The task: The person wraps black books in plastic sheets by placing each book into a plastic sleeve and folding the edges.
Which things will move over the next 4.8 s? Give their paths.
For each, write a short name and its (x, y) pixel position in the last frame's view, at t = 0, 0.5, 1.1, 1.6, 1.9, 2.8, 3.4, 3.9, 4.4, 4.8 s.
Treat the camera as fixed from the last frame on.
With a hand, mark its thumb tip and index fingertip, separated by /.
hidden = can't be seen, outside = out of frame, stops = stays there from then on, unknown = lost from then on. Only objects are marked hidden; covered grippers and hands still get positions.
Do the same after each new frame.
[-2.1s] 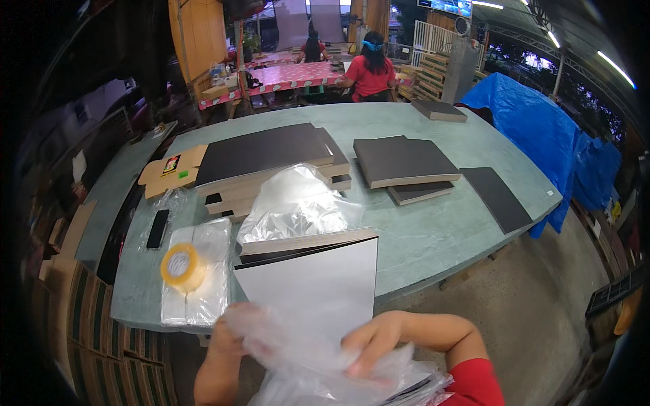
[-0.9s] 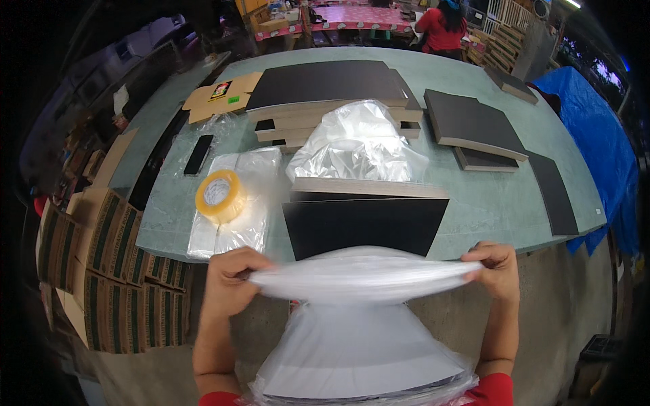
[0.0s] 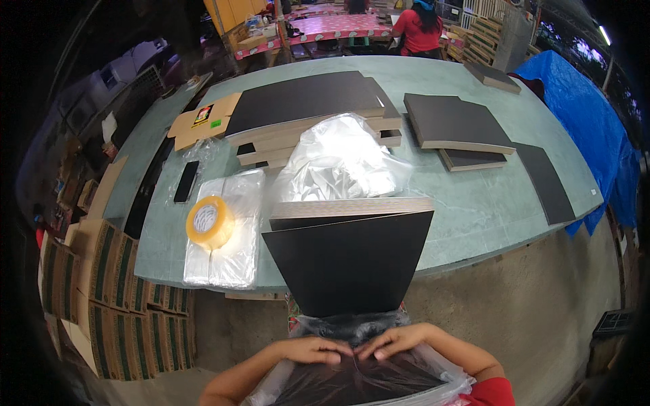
clear plastic sleeve: (355, 374) (356, 360) stops
black and white board: (355, 376) (357, 362) stops
bunch of clear plastic sleeves: hidden (352, 148) (357, 159) (343, 142) (330, 124) (222, 248) (337, 281) (334, 289) (225, 328) (293, 314)
clear plastic sleeve: hidden hidden hidden hidden hidden hidden hidden hidden (354, 309) (362, 282)
left hand: (331, 364)/(344, 353) (386, 169)/(378, 159) (351, 127)/(349, 132) (322, 125)/(317, 119) (320, 113)/(318, 114) (261, 305)/(262, 279) (301, 265)/(298, 255) (354, 297)/(356, 276) (183, 299)/(180, 294) (359, 312)/(347, 308)
right hand: (379, 363)/(359, 362) (365, 341)/(352, 336) (365, 339)/(353, 335) (366, 337)/(357, 332) (373, 337)/(363, 330) (344, 157)/(348, 148) (381, 290)/(382, 288) (378, 284)/(372, 291) (436, 262)/(426, 264) (367, 282)/(370, 297)

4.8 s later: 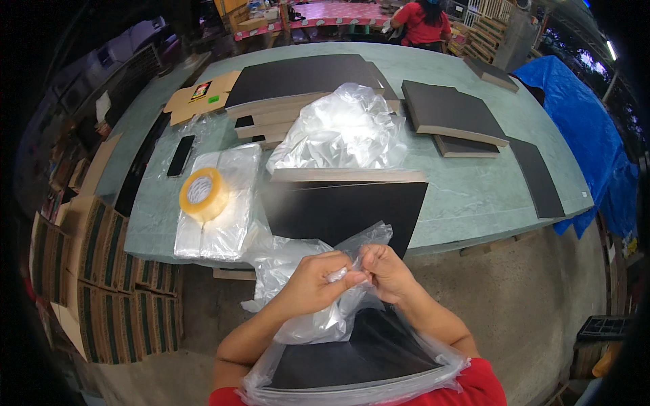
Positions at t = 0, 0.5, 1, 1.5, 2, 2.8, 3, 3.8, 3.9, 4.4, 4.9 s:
bunch of clear plastic sleeves: (289, 284) (247, 305) (280, 238) (301, 239) (266, 270) (302, 290) (297, 288) (291, 271) (300, 287) (201, 284) (281, 277)
clear plastic sleeve: (361, 254) (358, 244) (383, 246) (331, 322) (375, 271) (338, 222) (350, 238) (407, 301) (346, 329) (332, 275) (342, 219)
black and white board: (345, 215) (345, 215) (345, 215) (345, 215) (345, 215) (353, 251) (356, 257) (350, 224) (350, 224) (350, 224) (342, 230)
left hand: (357, 285)/(345, 280) (228, 285)/(229, 283) (384, 313)/(374, 274) (337, 277)/(349, 277) (303, 317)/(308, 308) (252, 233)/(268, 194) (254, 250)/(257, 226) (243, 285)/(247, 278) (233, 332)/(231, 327) (265, 308)/(266, 302) (245, 229)/(257, 194)
right hand: (366, 253)/(368, 270) (451, 223)/(449, 227) (393, 274)/(388, 257) (368, 349)/(355, 352) (418, 298)/(412, 274) (435, 213)/(423, 184) (435, 229)/(433, 207) (450, 325)/(442, 333) (412, 330)/(406, 329) (422, 281)/(418, 276) (430, 217)/(417, 182)

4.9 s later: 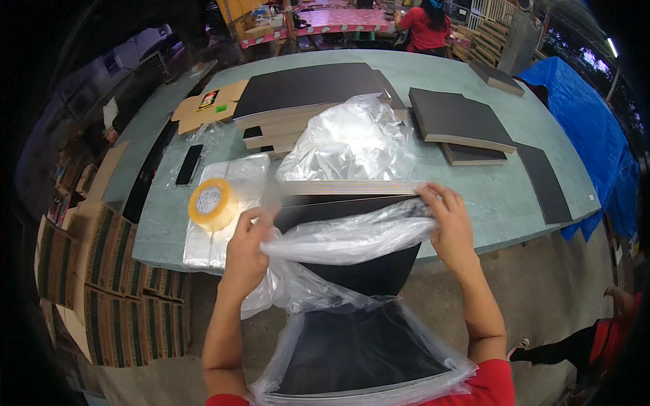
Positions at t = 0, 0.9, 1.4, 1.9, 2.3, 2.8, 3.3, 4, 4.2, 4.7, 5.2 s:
bunch of clear plastic sleeves: (289, 289) (245, 347) (270, 309) (264, 309) (320, 301) (329, 299) (316, 313) (293, 313) (279, 324) (241, 316) (265, 343)
clear plastic sleeve: (350, 236) (358, 325) (360, 329) (359, 364) (360, 356) stops
black and white board: (350, 244) (356, 325) (360, 329) (360, 367) (360, 358) stops
clear plastic sleeve: hidden hidden hidden hidden hidden hidden hidden hidden (343, 285) (352, 283) (361, 302)
left hand: (255, 242)/(266, 208) (269, 324)/(279, 316) (310, 308)/(302, 302) (339, 342)/(340, 336) (327, 242)/(330, 242) (329, 274)/(321, 280) (345, 285)/(338, 288) (354, 292)/(348, 291) (322, 289)/(321, 291) (351, 304)/(344, 290) (303, 296)/(299, 311)
right hand: (437, 229)/(424, 195) (429, 309)/(420, 302) (397, 299)/(401, 299) (370, 348)/(357, 337) (349, 300)/(345, 295) (375, 297)/(373, 287) (357, 290)/(357, 285) (350, 274)/(352, 284) (361, 273)/(358, 285) (333, 291)/(331, 258) (388, 300)/(374, 310)

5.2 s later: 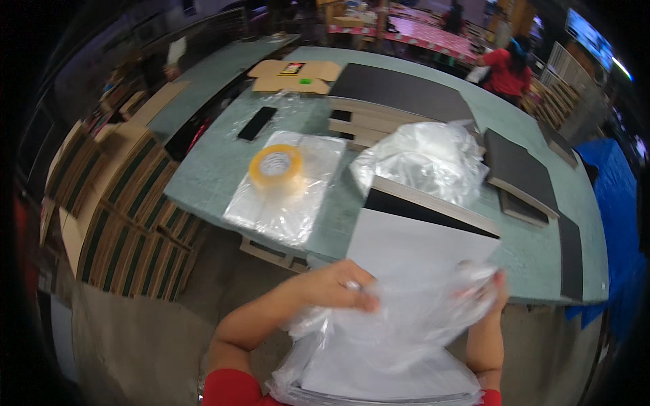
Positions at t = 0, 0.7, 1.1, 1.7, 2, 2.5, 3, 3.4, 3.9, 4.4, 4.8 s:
bunch of clear plastic sleeves: (315, 325) (307, 243) (317, 320) (304, 285) (295, 322) (337, 303) (365, 291) (398, 271) (402, 276) (387, 277) (317, 294)
clear plastic sleeve: (427, 310) (454, 299) (418, 291) (419, 280) (386, 342) (407, 339) (417, 361) stops
black and white board: (416, 254) (416, 254) (416, 254) (412, 279) (383, 344) (402, 346) (416, 363) stops
left hand: (377, 288)/(362, 302) (378, 324)/(378, 319) (334, 288)/(321, 280) (333, 258)/(346, 239) (325, 300)/(326, 297) (362, 398)/(373, 389) (440, 272)/(438, 250) (387, 237)/(383, 223) (388, 272)/(385, 251) (417, 296)/(421, 285) (294, 252)/(292, 242)
right hand: (450, 314)/(432, 321) (483, 299)/(489, 283) (507, 289)/(514, 268) (499, 298)/(503, 284) (427, 327)/(429, 323) (454, 398)/(424, 394) (398, 302)/(391, 296) (422, 308)/(420, 285) (430, 292)/(430, 294) (424, 295)/(422, 298) (477, 298)/(468, 287)

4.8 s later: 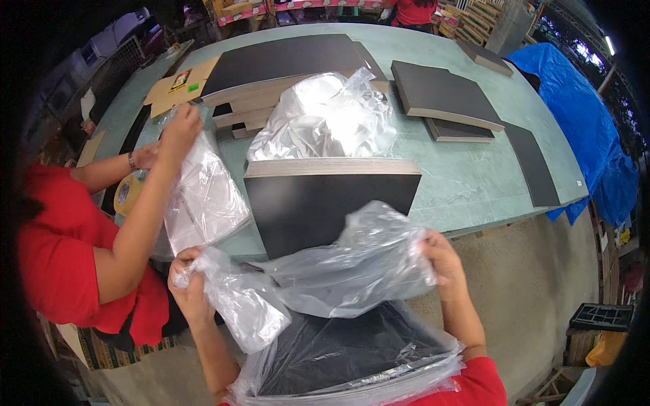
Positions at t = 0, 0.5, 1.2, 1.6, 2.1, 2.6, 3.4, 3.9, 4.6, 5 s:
bunch of clear plastic sleeves: (244, 301) (282, 285) (290, 297) (300, 305) (308, 305) (232, 279) (260, 280) (263, 314) (287, 294) (305, 332)
clear plastic sleeve: (355, 266) (386, 227) (362, 237) (362, 252) (361, 249) (382, 261) (369, 279) (351, 242) (339, 238) (333, 276)
black and white board: (325, 208) (325, 208) (325, 208) (325, 208) (325, 208) (325, 208) (325, 208) (325, 208) (338, 247) (332, 275)
left hand: (205, 270)/(198, 261) (266, 270)/(263, 268) (358, 269)/(350, 269) (342, 265)/(332, 269) (341, 262)/(336, 266) (360, 310)/(354, 290) (317, 353)/(307, 342) (259, 274)/(250, 265) (237, 245)/(244, 218) (257, 289)/(266, 281)
right hand: (420, 247)/(407, 237) (448, 227)/(441, 228) (361, 250)/(359, 264) (369, 250)/(368, 244) (378, 252)/(364, 262) (400, 290)/(404, 263) (407, 284)/(388, 265) (462, 205)/(460, 183) (448, 227)/(438, 210) (409, 275)/(403, 274)

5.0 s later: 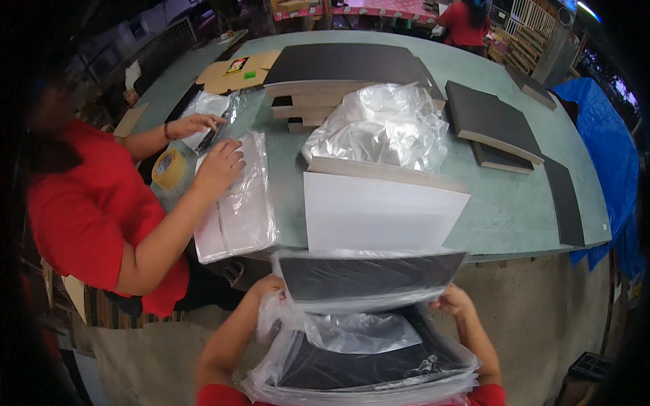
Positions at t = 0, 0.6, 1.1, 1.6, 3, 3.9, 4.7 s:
yellowish packing tape roll: (170, 170) (170, 170) (170, 170) (170, 170) (166, 168) (246, 172) (262, 170)
bunch of clear plastic sleeves: (330, 330) (287, 278) (270, 298) (266, 311) (191, 219) (189, 245) (311, 278)
clear plastic sleeve: (366, 281) (365, 342) (387, 293) (358, 333) (371, 339) stops
black and white board: (366, 279) (365, 342) (388, 294) (358, 333) (371, 341) stops
clear plastic sleeve: hidden hidden hidden hidden (348, 307) (357, 282) (352, 263)
left hand: (292, 281)/(301, 275) (291, 335)/(301, 328) (315, 283)/(308, 278) (304, 327)/(311, 332) (176, 170)/(167, 166) (240, 203)/(238, 185) (326, 241)/(318, 240)
right hand: (436, 292)/(430, 290) (443, 334)/(440, 335) (409, 284)/(412, 280) (426, 347)/(393, 349) (399, 314)/(381, 312) (372, 281)/(367, 271) (366, 281)/(362, 277)

